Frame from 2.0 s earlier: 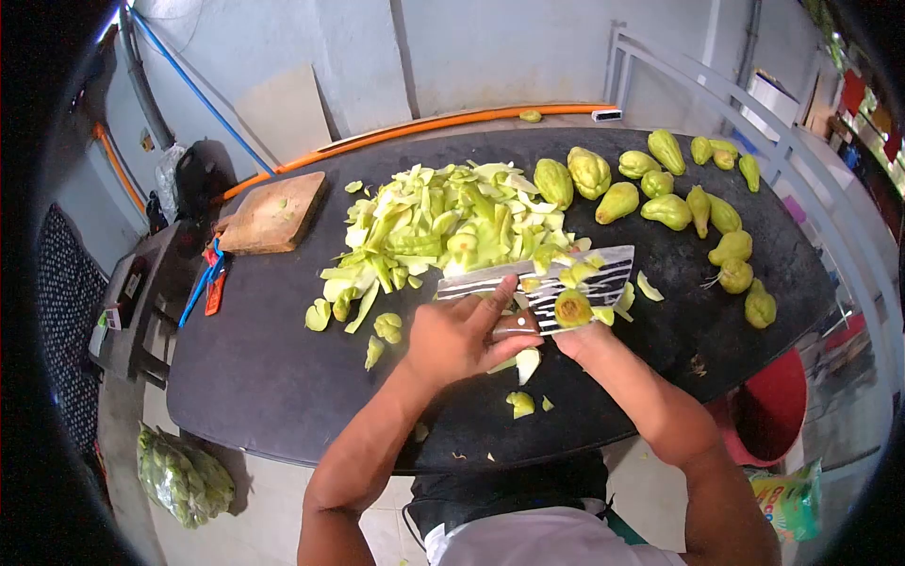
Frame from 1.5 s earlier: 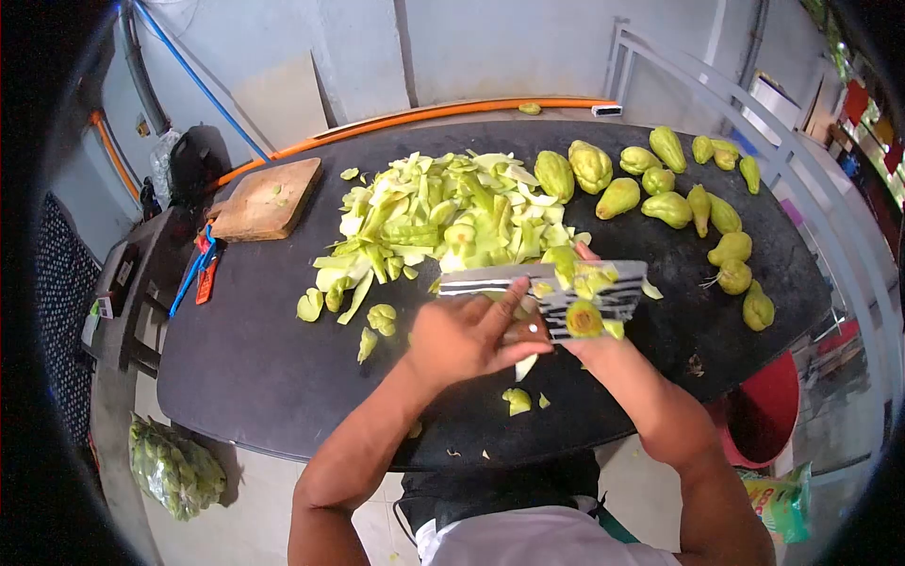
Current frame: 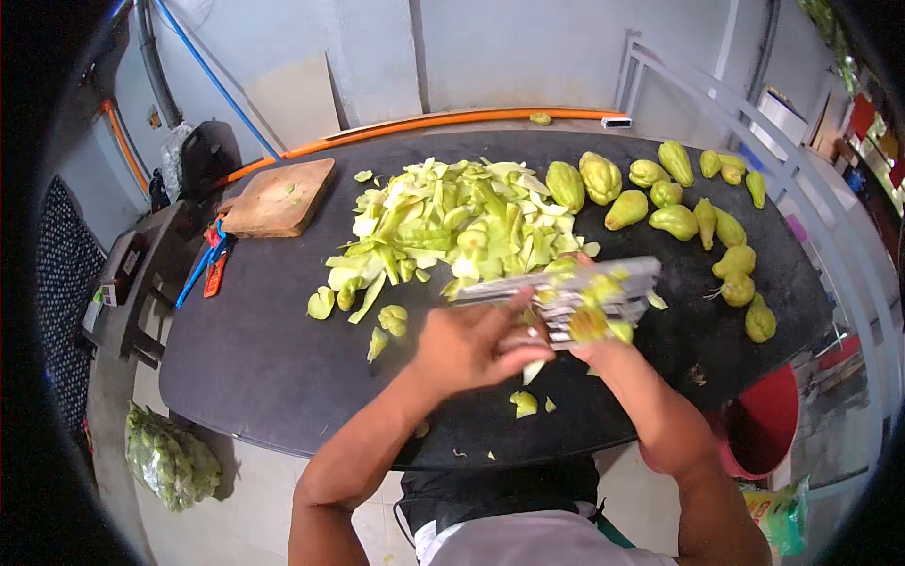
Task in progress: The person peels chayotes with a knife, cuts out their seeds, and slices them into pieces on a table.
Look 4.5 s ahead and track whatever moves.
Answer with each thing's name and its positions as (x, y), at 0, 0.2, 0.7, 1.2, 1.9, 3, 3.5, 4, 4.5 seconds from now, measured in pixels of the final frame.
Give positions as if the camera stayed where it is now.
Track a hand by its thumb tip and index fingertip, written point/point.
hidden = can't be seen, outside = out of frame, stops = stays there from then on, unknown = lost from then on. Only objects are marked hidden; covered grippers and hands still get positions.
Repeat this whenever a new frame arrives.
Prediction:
striped cleaver with wooden handle: (573, 301) (550, 269) (579, 320) (574, 312) (576, 304) (523, 251) (528, 256) (548, 276) (534, 266)
peeled chayote: (566, 269) (572, 296) (568, 271) (566, 272) (569, 271) (602, 266) (587, 257) (600, 271) (586, 261)
left hand: (537, 357)/(526, 284) (527, 319)/(507, 272) (551, 363)/(545, 295) (538, 357)/(530, 289) (538, 356)/(531, 290) (514, 292)/(513, 298) (519, 300)/(517, 303) (532, 307)/(536, 327) (525, 312)/(522, 321)
right hand: (588, 258)/(557, 255) (595, 257)/(550, 270) (597, 249)/(557, 251) (584, 255)/(569, 264) (604, 250)/(562, 253) (637, 231)/(604, 238) (618, 231)/(584, 231) (620, 246)/(608, 233) (617, 240)/(578, 223)

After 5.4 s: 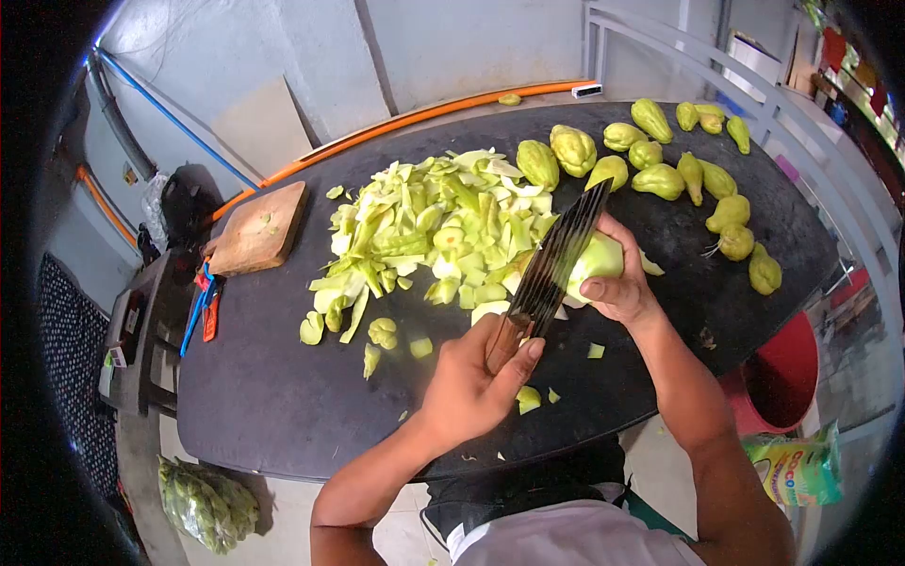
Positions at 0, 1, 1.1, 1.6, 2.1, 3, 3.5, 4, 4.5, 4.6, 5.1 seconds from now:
striped cleaver with wooden handle: (550, 276) (544, 275) (545, 271) (417, 229) (469, 246) (485, 261) (519, 272) (514, 271) (536, 277) (536, 278) (475, 238)
peeled chayote: (594, 266) (568, 293) (558, 288) (567, 248) (576, 240) (559, 266) (569, 252) stops
left hand: (535, 346)/(509, 354) (543, 337)/(538, 343) (548, 340)/(546, 345) (422, 274)/(404, 264) (468, 281)/(468, 310) (489, 297)/(487, 308) (517, 315)/(512, 330) (513, 314)/(506, 328) (534, 322)/(517, 345) (534, 321)/(525, 339) (480, 296)/(475, 297)
right hand: (584, 286)/(567, 221) (551, 249)/(540, 257) (558, 243)/(545, 251) (554, 236)/(559, 216) (612, 189)/(571, 220) (544, 294)/(540, 249) (581, 209)/(537, 232) (585, 206)/(552, 218) (588, 222)/(521, 235) (591, 220)/(520, 232) (562, 227)/(551, 216)

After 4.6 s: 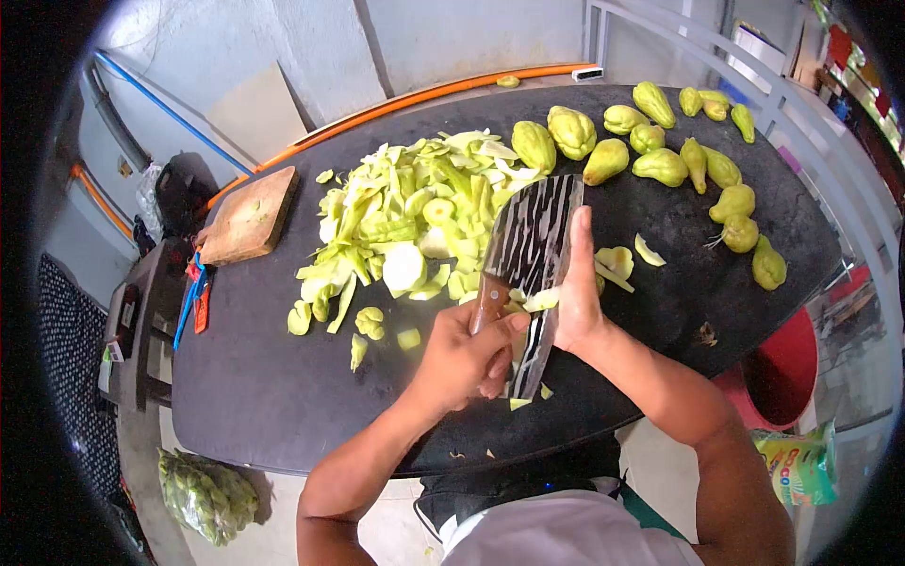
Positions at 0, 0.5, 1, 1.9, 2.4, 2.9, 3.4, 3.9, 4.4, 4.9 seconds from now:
striped cleaver with wooden handle: (527, 269) (462, 225) (513, 267) (523, 273) (526, 271) (528, 272) (532, 260) (592, 293) (591, 287) (578, 274)
peeled chayote: (568, 240) (566, 240) (578, 248) (578, 262) (571, 263) (569, 267) (574, 260) (574, 254) (566, 263) (558, 257)
left hand: (524, 316)/(515, 334) (466, 287)/(461, 288) (510, 313)/(499, 323) (522, 331)/(507, 343) (527, 329)/(516, 340) (526, 328)/(514, 338) (528, 319)/(522, 298) (534, 360)/(547, 303) (533, 360)/(542, 294) (528, 342)/(535, 282)
right hand: (588, 206)/(511, 218) (556, 213)/(545, 201) (618, 183)/(560, 193) (580, 187)/(541, 195) (578, 190)/(541, 200) (574, 189)/(530, 199) (630, 182)/(544, 191) (640, 209)/(572, 231) (629, 215)/(576, 250) (599, 230)/(552, 243)

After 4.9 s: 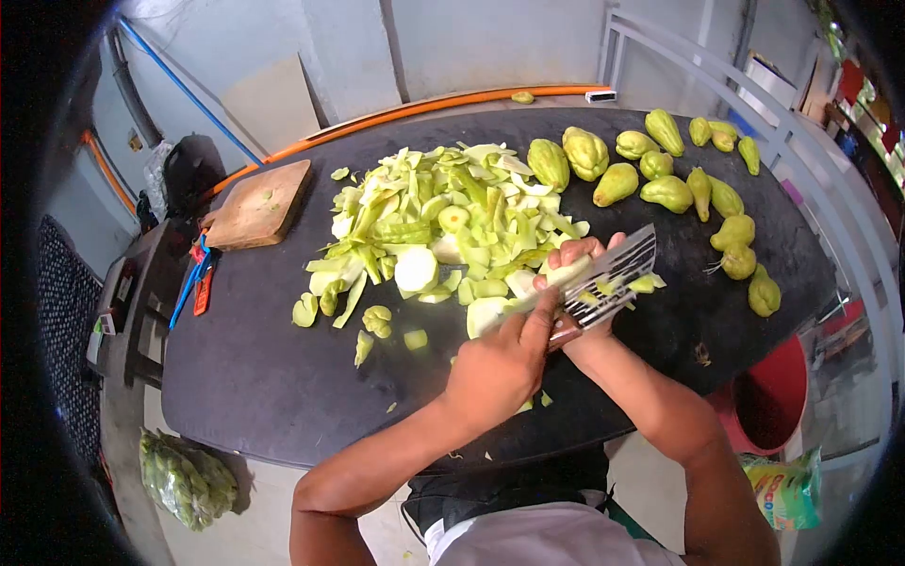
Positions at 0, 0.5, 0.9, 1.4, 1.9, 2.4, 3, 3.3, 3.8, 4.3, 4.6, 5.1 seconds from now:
striped cleaver with wooden handle: (587, 287) (474, 212) (448, 201) (295, 188) (279, 193) (426, 224) (492, 252) (489, 251) (496, 253) (515, 260) (466, 221) (485, 248)
peeled chayote: (568, 270) (590, 267) (780, 389) hidden hidden hidden hidden hidden hidden hidden hidden hidden
peeled chayote half: (416, 269) (416, 269) (416, 269) (416, 269) (402, 271) (537, 228) (561, 247) (554, 251) stops
left hand: (535, 349)/(547, 292) (465, 291)/(454, 275) (448, 276)/(436, 242) (313, 223)/(314, 219) (300, 224)/(305, 223) (426, 263)/(417, 298) (487, 294)/(488, 314) (488, 297)/(473, 320) (494, 300)/(476, 325) (512, 316)/(498, 328) (461, 278)/(453, 284) (481, 283)/(477, 309)
right hand: (609, 248)/(564, 257) (648, 213)/(595, 209) (799, 361)/(789, 370) (665, 232)/(672, 190) (400, 289)/(406, 262) (546, 176)/(510, 194) (593, 181)/(546, 203) (590, 182)/(525, 198) (584, 187)/(540, 217) (573, 197)/(511, 205) (620, 187)/(552, 199) (601, 181)/(533, 198)

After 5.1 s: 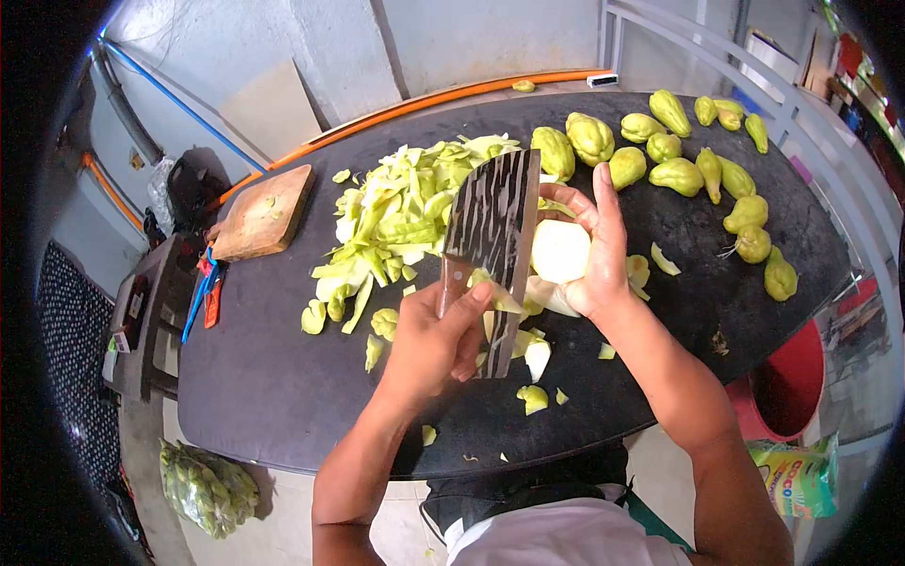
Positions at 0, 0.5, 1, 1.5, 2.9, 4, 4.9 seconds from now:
striped cleaver with wooden handle: (489, 246) (503, 258) (505, 255) (448, 223) (595, 273) (501, 202) (469, 222)
peeled chayote half: (560, 250) (559, 258) (552, 263) (550, 258) (574, 249) (558, 243) (687, 276)
left hand: (486, 284)/(485, 310) (503, 296)/(501, 319) (512, 301)/(502, 323) (460, 272)/(457, 295) (538, 346)/(538, 296) (472, 274)/(458, 237) (466, 276)/(457, 291)
right hand: (607, 169)/(537, 190) (558, 182)/(521, 193) (530, 210)/(512, 206) (572, 185)/(525, 205) (637, 217)/(590, 182) (608, 184)/(547, 177) (688, 245)/(670, 218)

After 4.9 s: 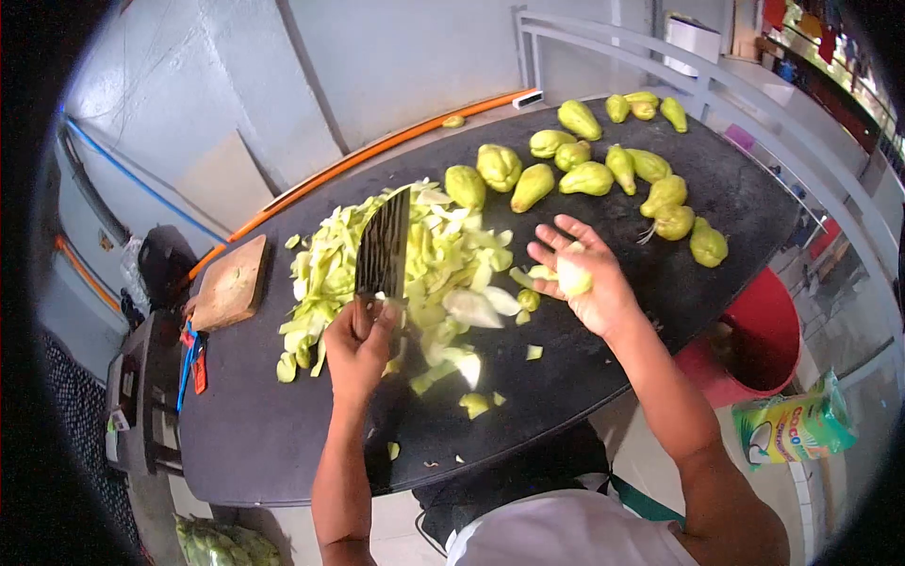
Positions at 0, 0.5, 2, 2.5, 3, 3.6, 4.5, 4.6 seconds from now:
striped cleaver with wooden handle: (383, 266) (448, 306) (355, 256) (348, 262) (411, 268) (460, 294) (368, 259) (379, 260)
peeled chayote half: (573, 270) (498, 322) hidden hidden hidden hidden hidden hidden
green chayote with brownish tip: (533, 187) (533, 187) (533, 187) (527, 192) (461, 260) (441, 267) (460, 262) (461, 271)
left hand: (388, 309)/(385, 322) (432, 348)/(422, 365) (364, 311)/(345, 289) (354, 311)/(336, 291) (394, 334)/(377, 298) (421, 347)/(404, 299) (365, 315)/(348, 298) (371, 321)/(357, 300)
right hand: (568, 243)/(557, 223) (485, 337)/(478, 254) (717, 162)/(725, 143) (534, 197)/(525, 177) (435, 281)/(447, 242) (448, 306)/(447, 263) (441, 266)/(442, 241) (438, 284)/(441, 247)

